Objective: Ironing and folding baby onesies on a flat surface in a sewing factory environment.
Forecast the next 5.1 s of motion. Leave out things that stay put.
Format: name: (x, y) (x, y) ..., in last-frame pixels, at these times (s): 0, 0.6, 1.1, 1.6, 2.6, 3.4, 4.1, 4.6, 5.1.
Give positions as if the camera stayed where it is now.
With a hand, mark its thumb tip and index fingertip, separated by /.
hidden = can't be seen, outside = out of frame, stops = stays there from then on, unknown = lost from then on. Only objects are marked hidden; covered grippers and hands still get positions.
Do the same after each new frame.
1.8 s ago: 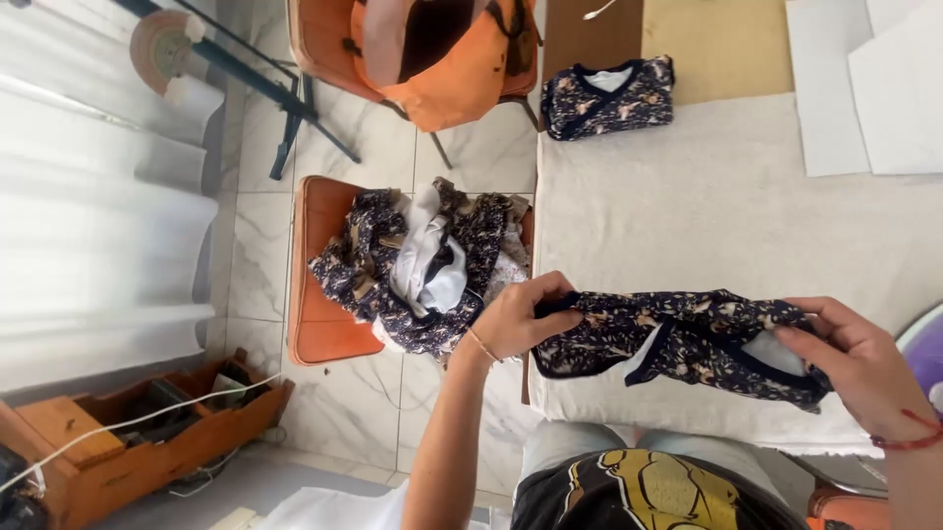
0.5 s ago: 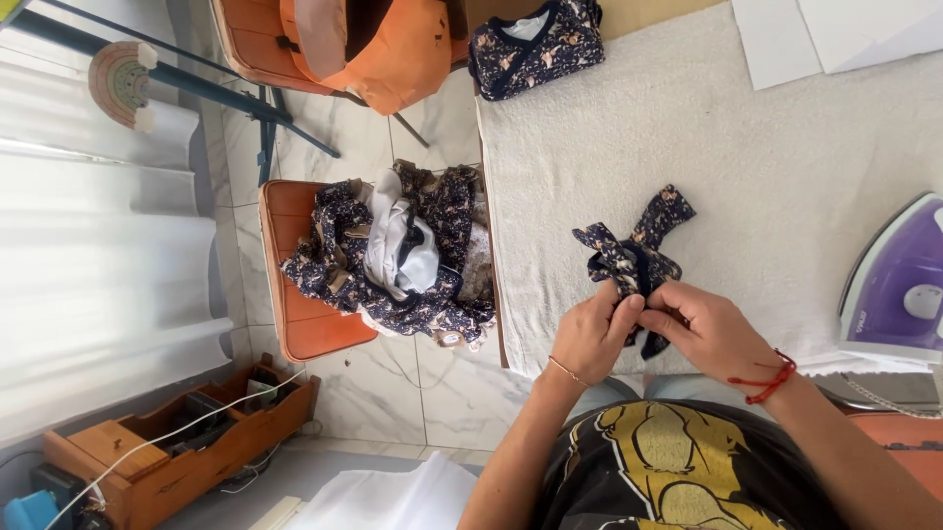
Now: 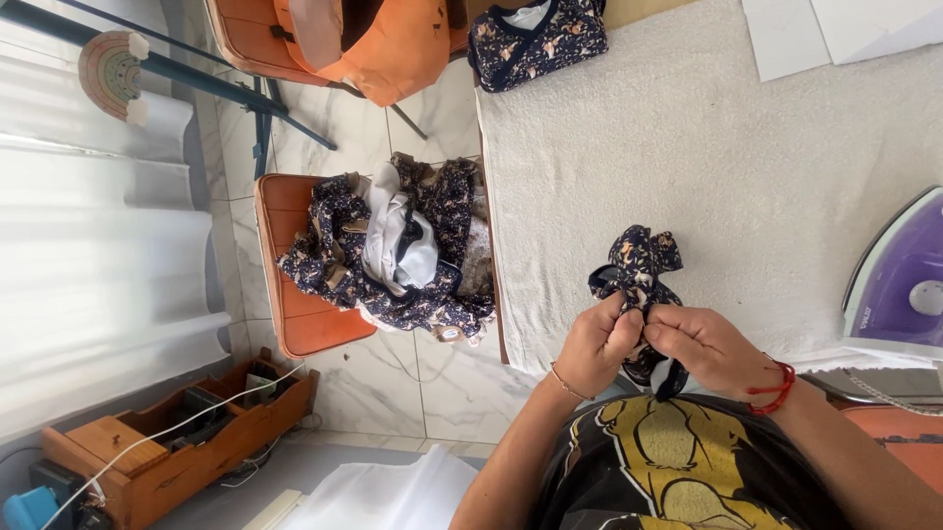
navy floral baby onesie: (637, 283) (655, 290) (656, 240) (636, 238) (642, 208) (647, 223) (630, 212) (626, 208) (654, 205)
purple and white iron: (903, 283) (903, 283) (903, 283) (903, 283) (903, 283) (774, 243) (665, 211) (655, 225) (604, 218)
left hand: (634, 313)/(617, 335) (579, 319)/(575, 321) (648, 293)/(618, 282) (475, 245)/(462, 223) (622, 288)/(656, 286) (651, 304)/(647, 296) (588, 166)/(574, 148) (580, 252)/(566, 260) (544, 247)/(540, 270)
right hand: (649, 328)/(663, 353) (904, 279)/(836, 256) (834, 176)/(836, 202) (798, 201)/(784, 242) (718, 218)/(755, 202) unknown

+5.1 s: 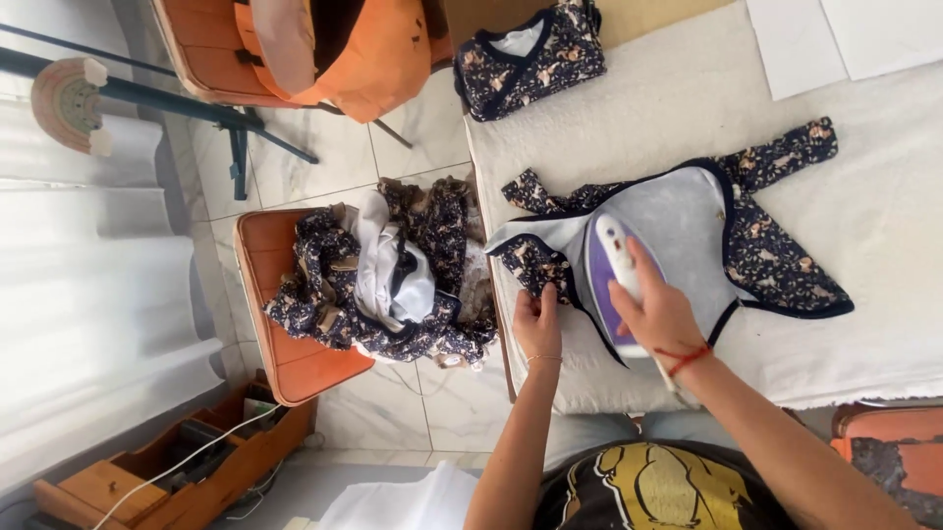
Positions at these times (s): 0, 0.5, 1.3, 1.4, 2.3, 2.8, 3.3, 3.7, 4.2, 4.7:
navy floral baby onesie: (663, 236) (636, 238) (628, 235) (662, 227) (657, 221) (658, 221) (656, 250) (663, 252) (651, 227) (650, 224)
purple and white iron: (622, 287) (680, 300) (661, 278) (628, 301) (666, 263) (662, 258) (669, 306) (649, 334) (643, 330) (686, 313)
left hand: (548, 286)/(544, 308) (548, 282)/(550, 296) (550, 283)/(553, 296) (549, 284)/(553, 297) (668, 354)/(671, 358) (694, 354)/(686, 357) (658, 387)/(671, 389) (572, 360)/(580, 357) (737, 252)/(758, 251) (767, 262)/(783, 252)
right hand: (609, 286)/(623, 238) (666, 306)/(694, 263) (646, 271)/(669, 222) (625, 315)/(625, 259) (671, 281)/(644, 236) (668, 277)/(636, 235) (669, 335)/(630, 296) (641, 359)/(624, 307) (647, 350)/(655, 303) (689, 316)/(708, 275)

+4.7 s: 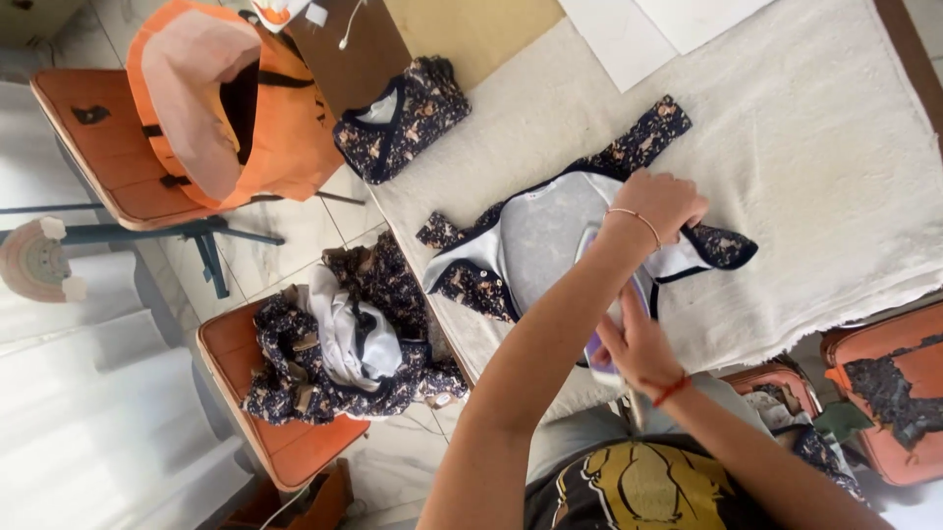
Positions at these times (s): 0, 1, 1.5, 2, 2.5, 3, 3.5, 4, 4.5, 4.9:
navy floral baby onesie: (560, 236) (562, 271) (563, 282) (560, 297) (575, 272) (568, 271) (568, 271) (553, 262) (561, 258) (595, 272)
purple and white iron: (607, 312) (550, 312) (797, 263) (806, 243) (803, 250) stops
left hand: (670, 242)/(678, 230) (452, 329)/(446, 323) (491, 276)/(471, 286) (545, 383)/(545, 376) (536, 326)/(528, 320) (531, 330)/(529, 330) (536, 337)/(534, 327) (491, 241)/(477, 234) (519, 241)/(529, 238) (600, 224)/(597, 216)
right hand: (595, 320)/(606, 276) (521, 334)/(525, 280) (774, 285)/(803, 227) (736, 235)/(748, 224) (580, 270)/(595, 254) (591, 225)/(604, 221) (616, 231)/(621, 218) (563, 275)/(557, 262) (602, 242)/(592, 231) (620, 208)/(625, 192)

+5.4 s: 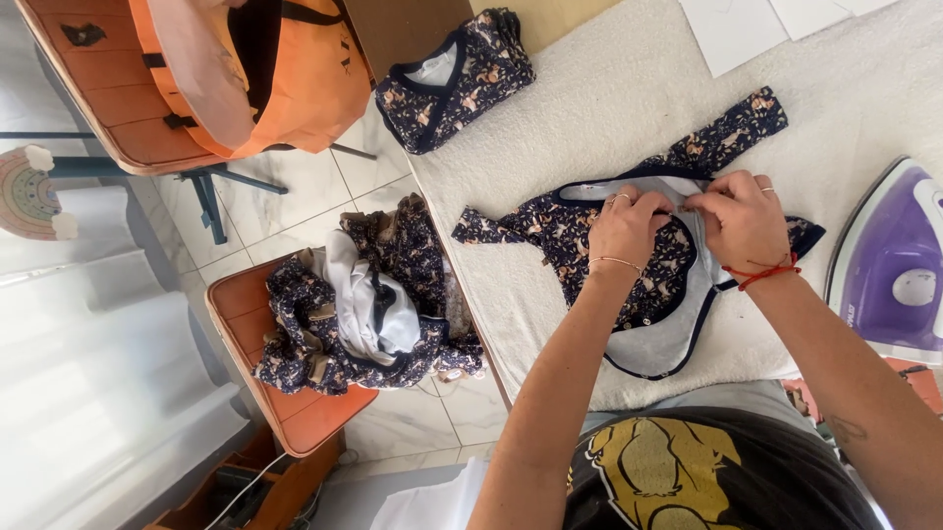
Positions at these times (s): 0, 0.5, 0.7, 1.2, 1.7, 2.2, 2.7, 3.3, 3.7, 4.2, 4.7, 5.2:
navy floral baby onesie: (656, 272) (664, 270) (609, 256) (663, 268) (639, 260) (630, 270) (632, 255) (632, 255) (633, 251) (631, 248) (629, 243) (630, 251)
left hand: (664, 216)/(663, 210) (685, 210)/(676, 201) (679, 202)/(680, 194) (685, 218)/(678, 215) (661, 343)/(652, 335) (645, 396)/(631, 385) (640, 342)/(625, 342) (641, 340)/(627, 340) (642, 342)/(626, 338) (643, 337)/(627, 333) (636, 333)/(628, 326) (640, 334)/(629, 334)
right hand: (708, 202)/(686, 205) (701, 203)/(697, 198) (703, 204)/(698, 197) (719, 284)/(752, 231) (674, 350)/(663, 332) (663, 387)/(667, 375) (663, 329)/(666, 322) (661, 333)/(661, 327) (666, 332)/(668, 328) (672, 329)/(664, 329) (668, 329)/(673, 327) (667, 329)/(668, 321)

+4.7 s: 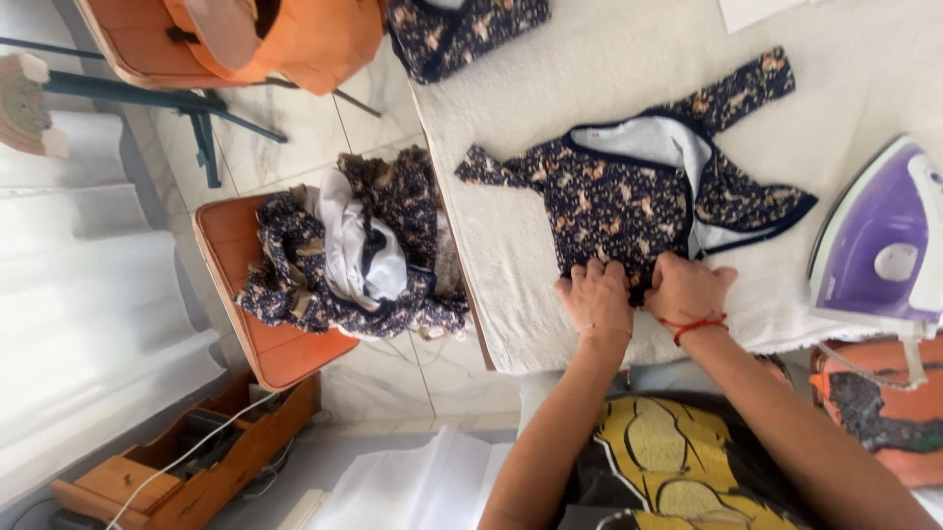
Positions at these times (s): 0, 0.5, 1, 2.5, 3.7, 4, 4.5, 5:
navy floral baby onesie: (626, 203) (626, 211) (630, 227) (613, 220) (620, 215) (625, 221) (587, 230) (591, 245)
left hand: (622, 294)/(615, 287) (625, 294)/(615, 293) (613, 270)/(624, 275) (553, 215)/(550, 209) (545, 178)/(527, 189) (510, 199)/(501, 199) (450, 324)/(460, 331) (600, 331)/(597, 329)
right hand: (654, 291)/(658, 289) (653, 292)/(655, 283) (719, 211)/(726, 212) (555, 205)/(565, 206) (743, 107)/(780, 97) (816, 93)/(849, 75) (853, 218)/(836, 215) (728, 281)/(728, 275)

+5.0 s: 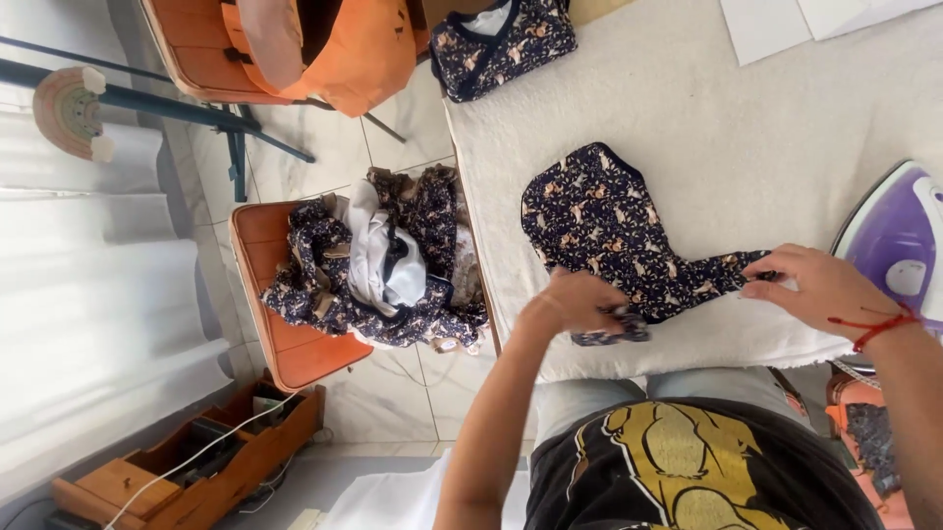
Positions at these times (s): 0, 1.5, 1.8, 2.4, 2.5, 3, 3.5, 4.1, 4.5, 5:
navy floral baby onesie: (611, 247) (608, 249) (604, 264) (601, 264) (600, 266) (595, 268) (591, 239) (574, 200) (493, 33) (481, 43)
left hand: (620, 328)/(616, 327) (558, 226)/(538, 214) (524, 255)/(541, 233) (521, 262)/(546, 247) (538, 270)/(561, 253) (555, 328)/(582, 301) (538, 256)/(539, 258) (511, 209)/(504, 224) (420, 31)/(426, 53) (413, 239)/(418, 238)
right hand: (744, 282)/(744, 279) (608, 196)/(618, 177) (664, 215)/(632, 223) (667, 219)/(612, 241) (662, 229)/(608, 246) (680, 282)/(636, 283) (647, 218)/(644, 229) (610, 165)/(635, 159) outside (545, 184)/(551, 188)

